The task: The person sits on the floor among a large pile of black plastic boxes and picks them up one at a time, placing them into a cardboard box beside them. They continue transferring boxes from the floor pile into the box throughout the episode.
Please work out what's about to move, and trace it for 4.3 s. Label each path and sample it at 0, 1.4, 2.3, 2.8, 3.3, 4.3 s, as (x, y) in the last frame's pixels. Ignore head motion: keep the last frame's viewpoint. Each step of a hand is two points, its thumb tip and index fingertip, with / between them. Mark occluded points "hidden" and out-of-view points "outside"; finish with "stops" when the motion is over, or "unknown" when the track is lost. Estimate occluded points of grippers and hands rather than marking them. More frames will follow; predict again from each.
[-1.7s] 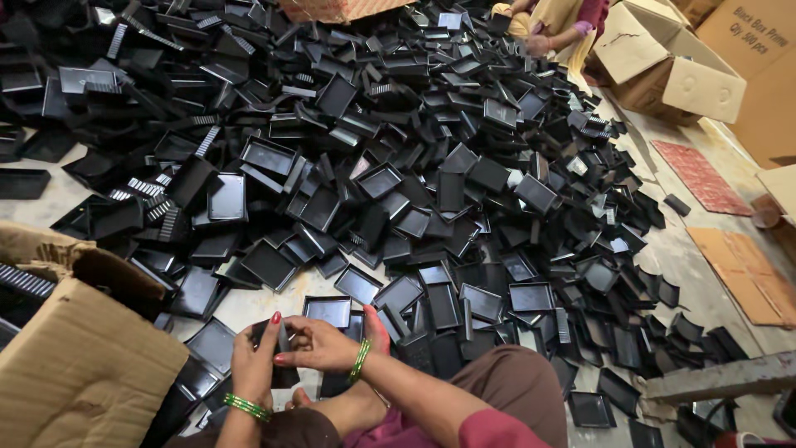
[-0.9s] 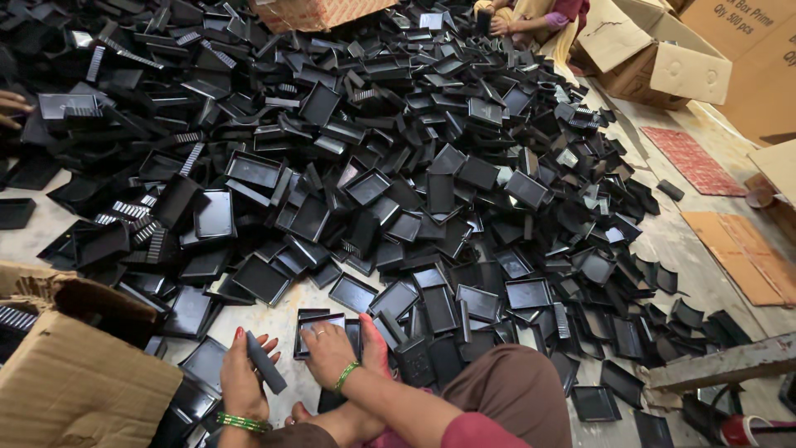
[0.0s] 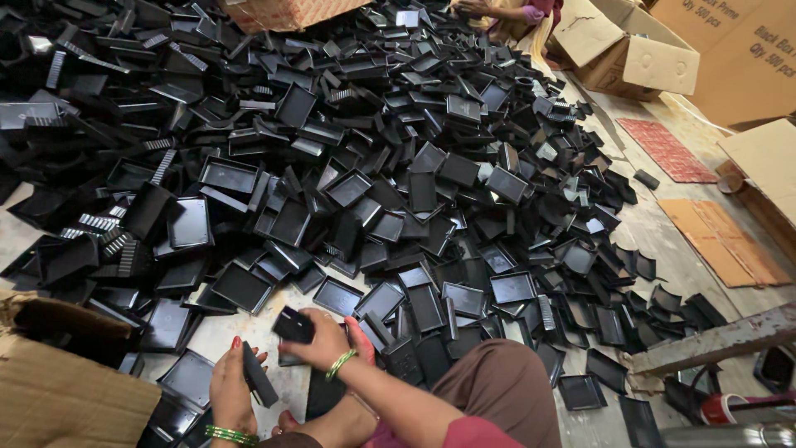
black plastic box half: (257, 373) (286, 382) (296, 381) (298, 378) (299, 380) (287, 349)
black plastic box half: (294, 326) (300, 357) (307, 355) (309, 356) (309, 358) (331, 340)
left hand: (235, 348)/(244, 346) (264, 348)/(296, 348) (276, 349)/(294, 340) (279, 348)/(298, 339) (278, 348)/(300, 339) (258, 328)/(274, 320)
right hand: (280, 349)/(297, 317) (294, 360)/(309, 323) (299, 368)/(315, 330) (302, 369)/(307, 337) (303, 370)/(303, 339) (318, 355)/(328, 328)

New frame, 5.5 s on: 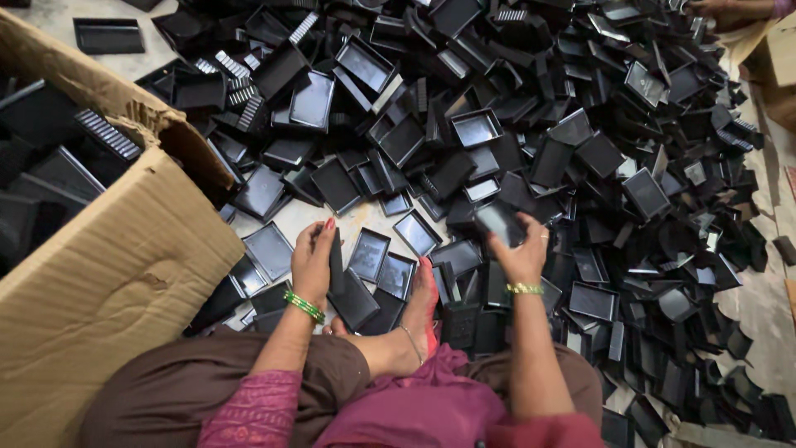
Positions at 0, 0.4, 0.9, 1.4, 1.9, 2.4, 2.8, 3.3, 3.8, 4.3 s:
black plastic box half: (353, 300) (353, 300) (368, 309) (409, 330) (389, 313) (399, 314) (409, 320) (211, 203) hidden hidden
black plastic box half: (500, 224) (468, 304) (407, 422) (443, 305) (414, 299) (422, 296) (466, 306) (457, 304) (468, 301) hidden
black plastic box half: hidden hidden hidden hidden hidden hidden (514, 300) (514, 300) (515, 291) (436, 306)
left hand: (328, 227)/(329, 222) (332, 284)/(319, 245) (352, 331)/(364, 279) (408, 333)/(413, 301) (376, 310)/(385, 290) (393, 317)/(395, 298) (405, 307)/(402, 308) (439, 284)/(454, 280) (447, 284)/(458, 283) (414, 289)/(416, 280)
right hand: (492, 235)/(520, 215) (464, 325)/(468, 274) (414, 440)/(388, 374) (431, 315)/(444, 274) (398, 302)/(414, 272) (415, 306)/(423, 271) (432, 290)/(427, 288) (460, 289)/(468, 281) (496, 289)/(538, 278) (428, 321)/(436, 285)

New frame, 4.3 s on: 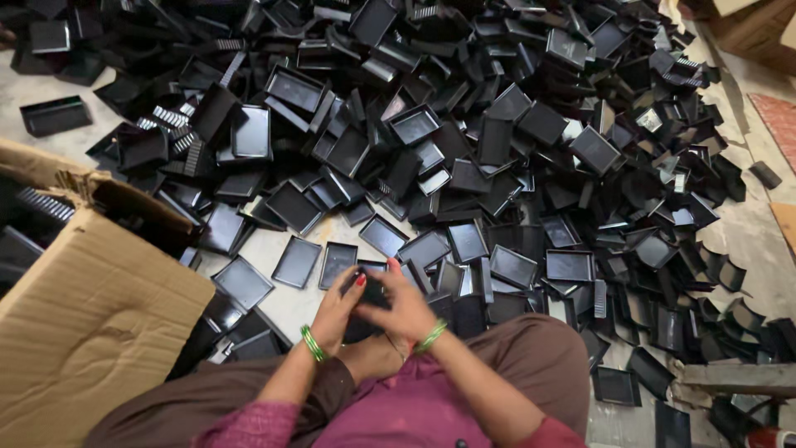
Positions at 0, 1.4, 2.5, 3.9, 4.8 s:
black plastic box half: (338, 265) (338, 265) (338, 265) (338, 265) (322, 242)
black plastic box half: (371, 292) (306, 301) (308, 301) hidden hidden
left hand: (354, 281)/(360, 274) (266, 275)/(316, 276) (272, 275)/(318, 259) (395, 301)/(398, 296) (318, 263)/(291, 251)
right hand: (368, 309)/(374, 273) (301, 313)/(315, 287) (299, 311)/(312, 255) (357, 286)/(372, 270) (330, 263)/(336, 259)

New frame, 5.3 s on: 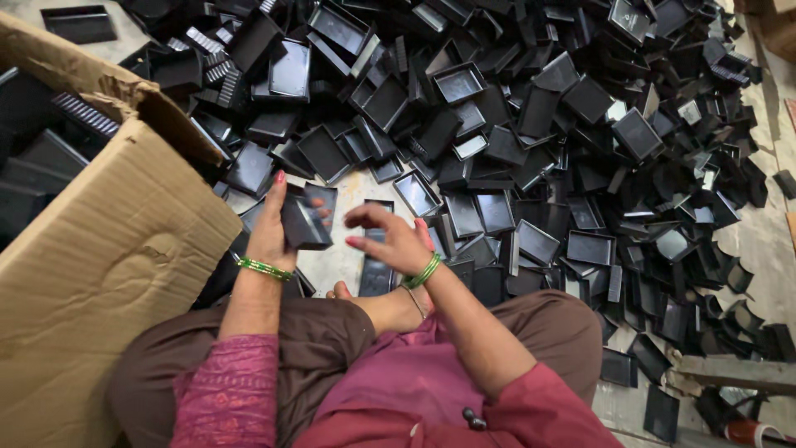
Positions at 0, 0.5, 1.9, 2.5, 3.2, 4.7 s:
black plastic box half: (321, 203) (321, 203) hidden (359, 200) (368, 187) (366, 211)
black plastic box half: (305, 221) (299, 207) (271, 183) (329, 239) (324, 204) (356, 220)
black plastic box half: (378, 218) (362, 207) (378, 219) hidden hidden hidden
left hand: (278, 178)/(301, 187) (311, 184)/(293, 184) (293, 165)/(262, 160) (335, 199)/(351, 207) (347, 202)/(334, 174) (368, 212)/(358, 212)
right hand: (354, 243)/(351, 223) (354, 226)/(377, 196) (327, 219)/(330, 216) (372, 182)/(369, 184) (379, 179)/(368, 156) (387, 175)/(382, 196)

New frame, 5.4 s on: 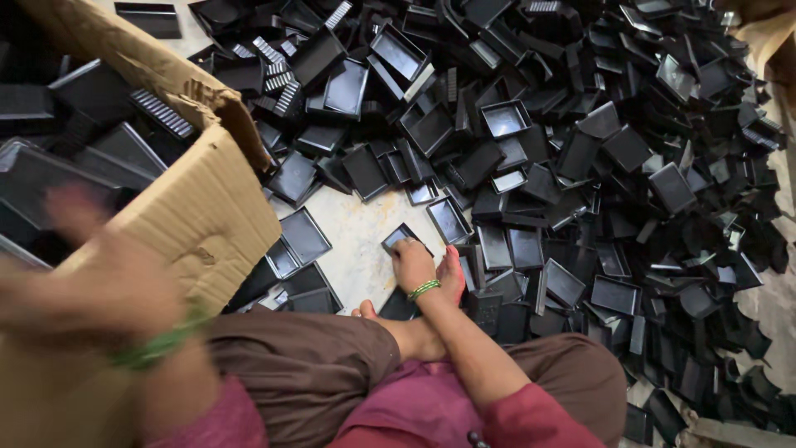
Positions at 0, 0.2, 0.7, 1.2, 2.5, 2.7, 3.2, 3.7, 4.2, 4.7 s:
black plastic box half: (400, 240) (381, 241) (340, 196) (321, 189) (319, 201) (317, 202) (321, 209) (335, 221) (347, 223) (369, 227)
black plastic box half: hidden hidden hidden hidden (338, 219) (337, 222) (367, 217) (351, 213) (351, 216) (373, 222)
left hand: (75, 208)/(5, 227) (369, 206)/(324, 171) (355, 173)/(311, 159) (342, 165)/(300, 153) (339, 186)/(300, 162) (339, 182)/(298, 158) (333, 185)/(304, 171) (322, 187)/(326, 185) (328, 188)/(342, 183) (373, 214)/(359, 218)
right hand: (393, 255)/(395, 245) (380, 233)/(377, 225) (317, 167)/(316, 159) (333, 217)/(325, 199) (348, 221)/(335, 203) (347, 214)/(334, 196) (355, 237)/(380, 200) (344, 224)/(349, 179) (347, 210)/(353, 177) (397, 189)/(389, 198)

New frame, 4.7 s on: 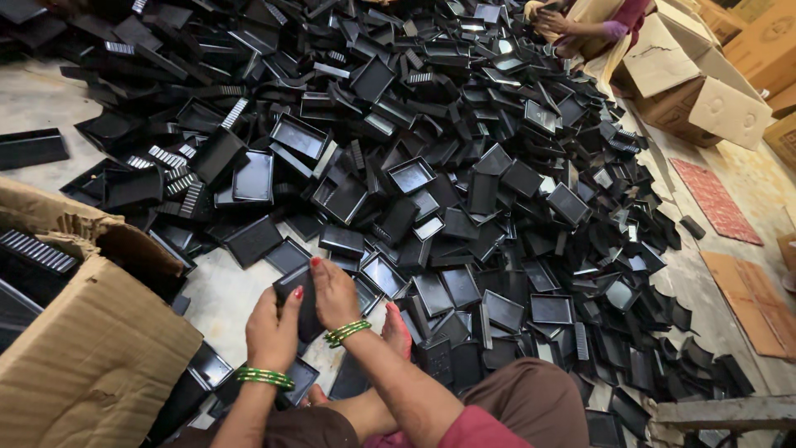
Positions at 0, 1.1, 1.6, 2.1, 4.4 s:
black plastic box half: hidden (267, 377) (295, 350) (278, 311) hidden
right hand: (317, 261)/(314, 271) (253, 410)/(258, 369) (281, 357)/(284, 337) (290, 300)/(284, 311) (321, 335)/(307, 310)

